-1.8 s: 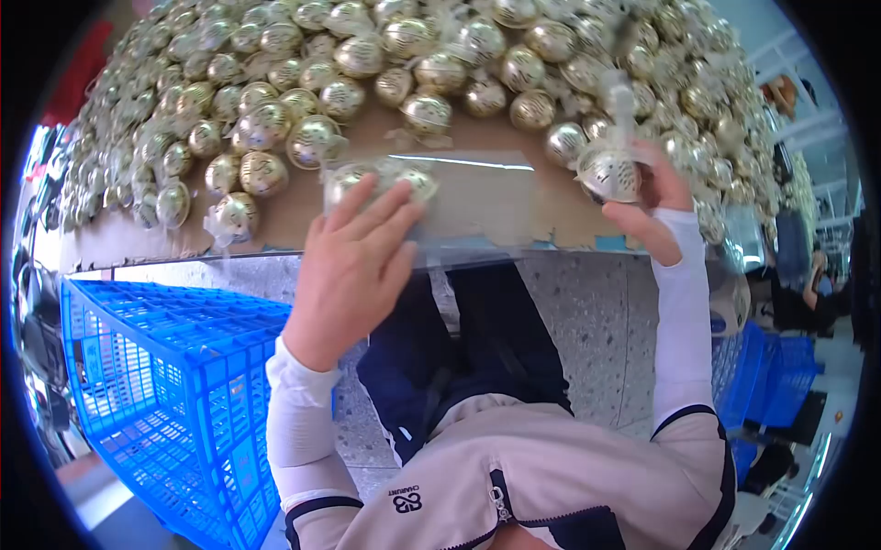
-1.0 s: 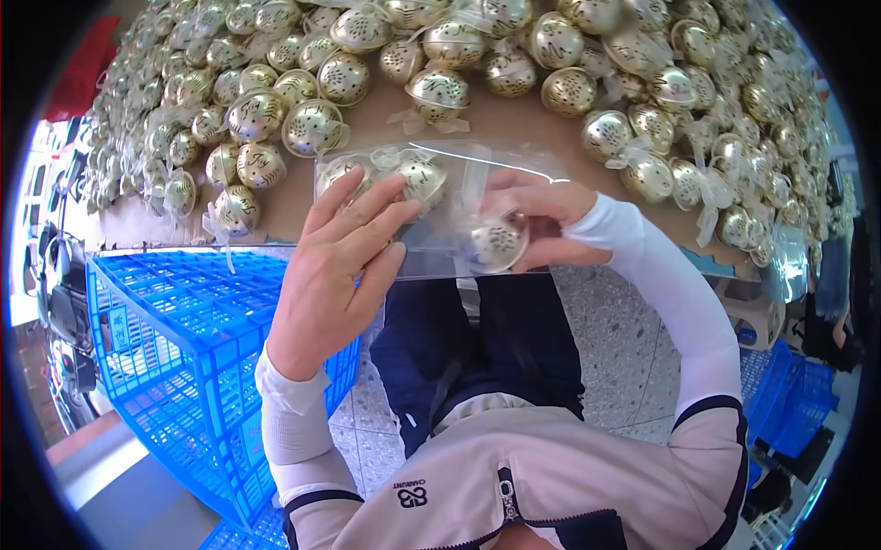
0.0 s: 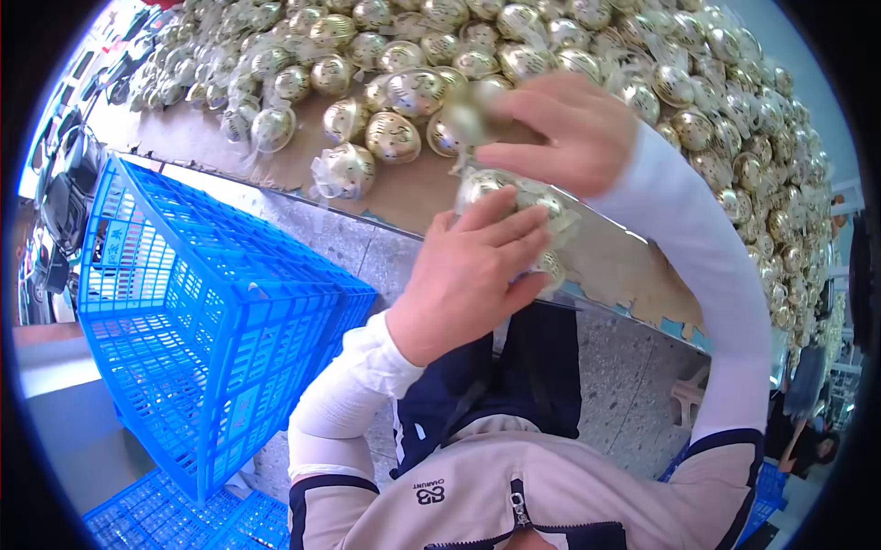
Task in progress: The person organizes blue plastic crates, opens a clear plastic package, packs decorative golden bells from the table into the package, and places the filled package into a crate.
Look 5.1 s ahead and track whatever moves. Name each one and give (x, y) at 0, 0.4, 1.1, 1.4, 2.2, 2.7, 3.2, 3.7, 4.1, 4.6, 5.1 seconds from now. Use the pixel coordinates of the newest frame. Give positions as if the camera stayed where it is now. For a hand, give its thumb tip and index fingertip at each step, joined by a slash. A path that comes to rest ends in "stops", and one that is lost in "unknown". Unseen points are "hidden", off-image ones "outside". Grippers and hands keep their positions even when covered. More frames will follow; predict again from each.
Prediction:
clear plastic package: (548, 241) (527, 229) (561, 243) (586, 247) (582, 254) (585, 253) (584, 262) (589, 261) (581, 235) (567, 224) (567, 229)
golden bell with ribbon: (545, 271) (538, 268) (552, 273) (559, 271) (540, 267) (541, 266) (548, 276) (565, 283) (565, 268) (562, 259) (562, 259)
golden bell: (449, 133) (458, 122) (679, 408) (575, 319) hidden hidden hidden hidden hidden hidden hidden
left hand: (537, 279)/(543, 237) (533, 277)/(537, 236) (542, 275)/(548, 234) (544, 274)/(555, 237) (541, 259)/(548, 221) (542, 260)/(550, 222) (548, 266)/(555, 225) (554, 286)/(562, 243) (554, 274)/(560, 233) (548, 270)/(557, 225) (550, 267)/(560, 219)
right hand: (534, 160)/(508, 152) (469, 139)/(441, 137) (676, 432)/(667, 369) (581, 308)/(578, 304) (567, 385)/(568, 377) (590, 373)/(592, 363) (627, 387)/(632, 377) (645, 427)/(639, 409) (725, 169)/(743, 134) (684, 103)/(708, 70) (669, 98)/(683, 65)

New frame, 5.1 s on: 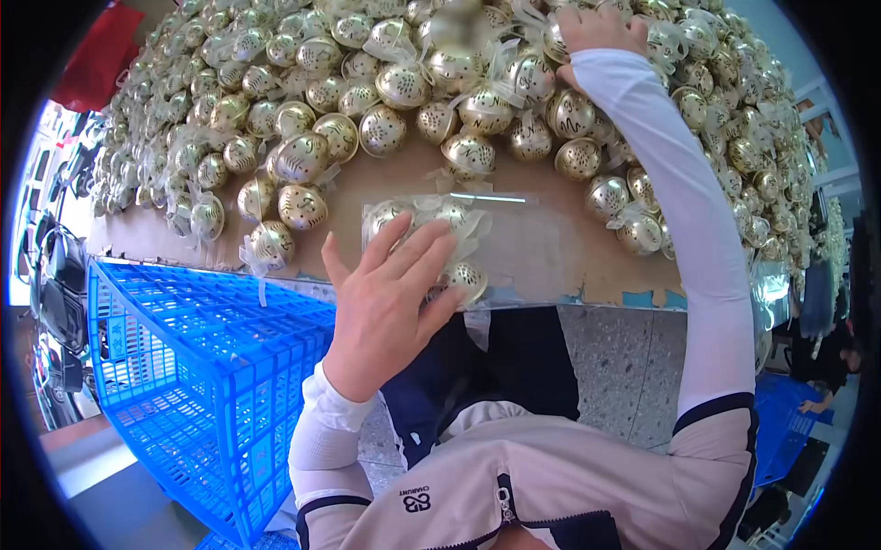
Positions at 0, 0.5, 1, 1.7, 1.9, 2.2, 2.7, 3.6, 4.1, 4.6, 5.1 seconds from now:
clear plastic package: (461, 250) (464, 250) (485, 254) (494, 251) (500, 250) (501, 249) (492, 246) (494, 250) (495, 252) (497, 249) (519, 270)
golden bell with ribbon: (463, 282) (462, 283) (466, 282) (478, 281) (482, 280) (487, 280) (482, 281) (482, 280) (481, 280) (481, 280) hidden
golden bell with ribbon: (566, 37) (630, 204) (596, 282) (515, 225) (520, 225) (523, 222) (520, 222) (521, 225) (522, 227) (523, 227) (531, 236)
golden bell with ribbon: hidden hidden (668, 154) (668, 154) (668, 154) (668, 154) (689, 152) (594, 280) (599, 282) (628, 264) (600, 288)
golden bell with ribbon: hidden hidden hidden hidden hidden hidden (636, 138) (583, 219) (577, 228) (561, 228) (571, 192)
left hand: (454, 292)/(450, 243) (447, 293)/(460, 232) (448, 289)/(461, 232) (499, 298)/(521, 250) stops
right hand: (567, 59)/(574, 17) (621, 238)/(633, 167) (596, 315)/(597, 254) (539, 256)/(532, 216) (597, 275)/(593, 243) (674, 189)/(698, 154) (676, 178)/(696, 142) (585, 308)/(604, 253) (591, 311)/(609, 259) (609, 283)/(650, 239) (628, 269)/(594, 281)

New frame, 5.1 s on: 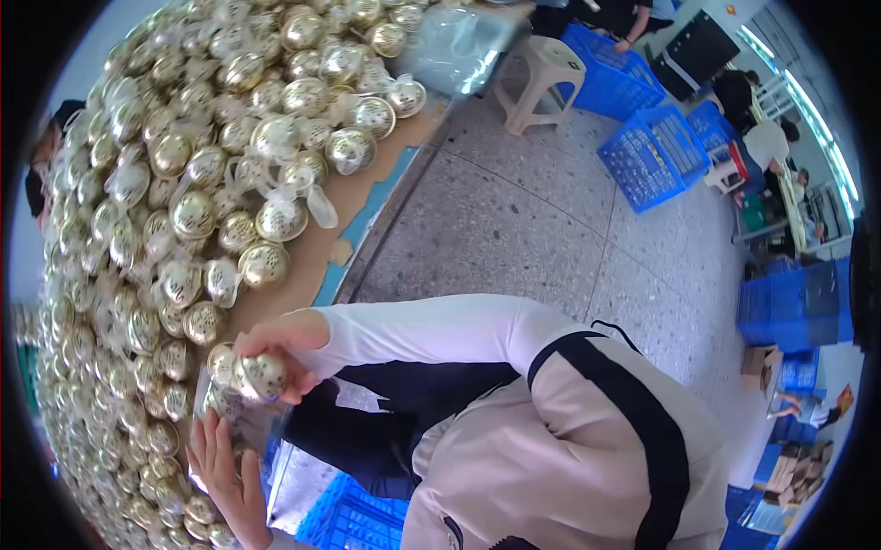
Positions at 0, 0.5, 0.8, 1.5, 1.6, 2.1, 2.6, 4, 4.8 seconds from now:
clear plastic package: (237, 433) (237, 435) (221, 437) (216, 449) (214, 450) (216, 449) (200, 458) (154, 480) (158, 477)
golden bell with ribbon: hidden hidden hidden (236, 468) (234, 469) (234, 468) (217, 483) hidden hidden
golden bell with ribbon: (220, 406) (214, 409) (204, 413) (205, 419) (203, 417) (206, 416) (176, 437) hidden hidden
golden bell with ribbon: (260, 375) (234, 356) (250, 349) (251, 402) (253, 414) (250, 435) (219, 440) (162, 460) (167, 462)
left hand: (247, 457)/(223, 422) (250, 457)/(222, 423) (247, 456)/(219, 425) (259, 464)/(214, 427) (258, 461)/(206, 424) (270, 472)/(191, 412) (243, 471)/(155, 443) (195, 528)/(172, 521) (190, 533)/(183, 518)
right hand: (243, 347)/(248, 385) (228, 350)/(221, 343) (269, 361)/(221, 348) (263, 402)/(239, 381) (260, 414)/(238, 394) (295, 426)/(264, 407) (245, 440)/(235, 426) (168, 461)/(144, 446) (174, 469)/(154, 473)

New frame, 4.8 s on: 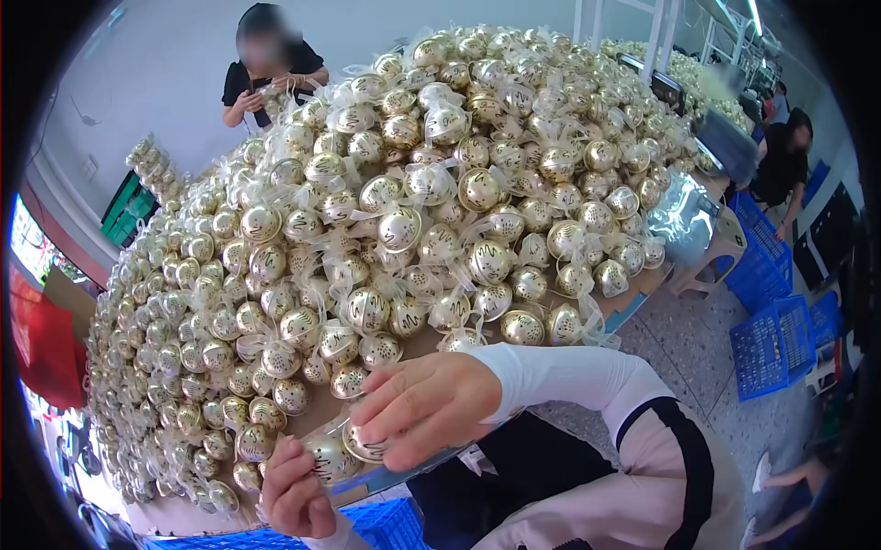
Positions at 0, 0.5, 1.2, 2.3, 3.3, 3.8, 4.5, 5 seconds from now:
clear plastic package: (351, 447) (345, 446) hidden hidden (373, 443) (390, 429) outside outside
left hand: (322, 505)/(311, 484) (353, 480)/(333, 457) (282, 457)/(255, 430) (350, 487)/(330, 453) (294, 441)/(298, 440) (274, 427)/(277, 412) unknown
right hand: (422, 455)/(397, 450) (393, 469)/(371, 448) (290, 462)/(285, 445) (288, 421)/(299, 411) (309, 418)/(328, 396) (386, 438)/(341, 385) outside/(307, 522) (441, 533)/(416, 524)

